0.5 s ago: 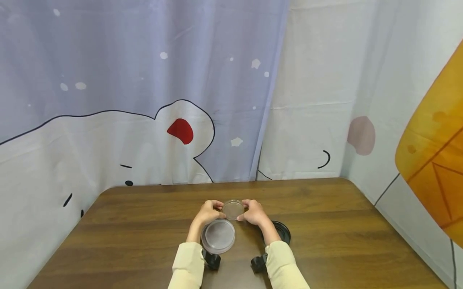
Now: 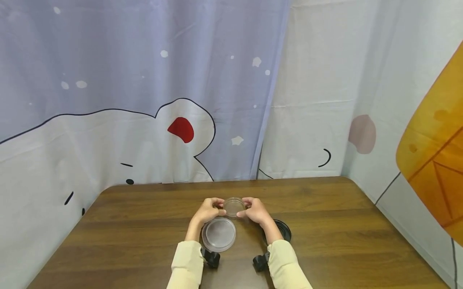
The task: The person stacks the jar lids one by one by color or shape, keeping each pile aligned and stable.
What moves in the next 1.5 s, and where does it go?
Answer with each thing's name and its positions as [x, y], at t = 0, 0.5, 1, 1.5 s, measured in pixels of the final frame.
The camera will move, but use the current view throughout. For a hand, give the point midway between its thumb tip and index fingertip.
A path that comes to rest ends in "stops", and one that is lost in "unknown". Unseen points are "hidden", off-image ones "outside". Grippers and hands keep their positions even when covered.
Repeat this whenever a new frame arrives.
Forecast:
small clear plastic jar lid: [234, 207] [229, 196] [222, 195] [217, 198]
left hand: [223, 206] [218, 196] [212, 194] [207, 196]
right hand: [237, 206] [233, 196] [229, 193] [225, 197]

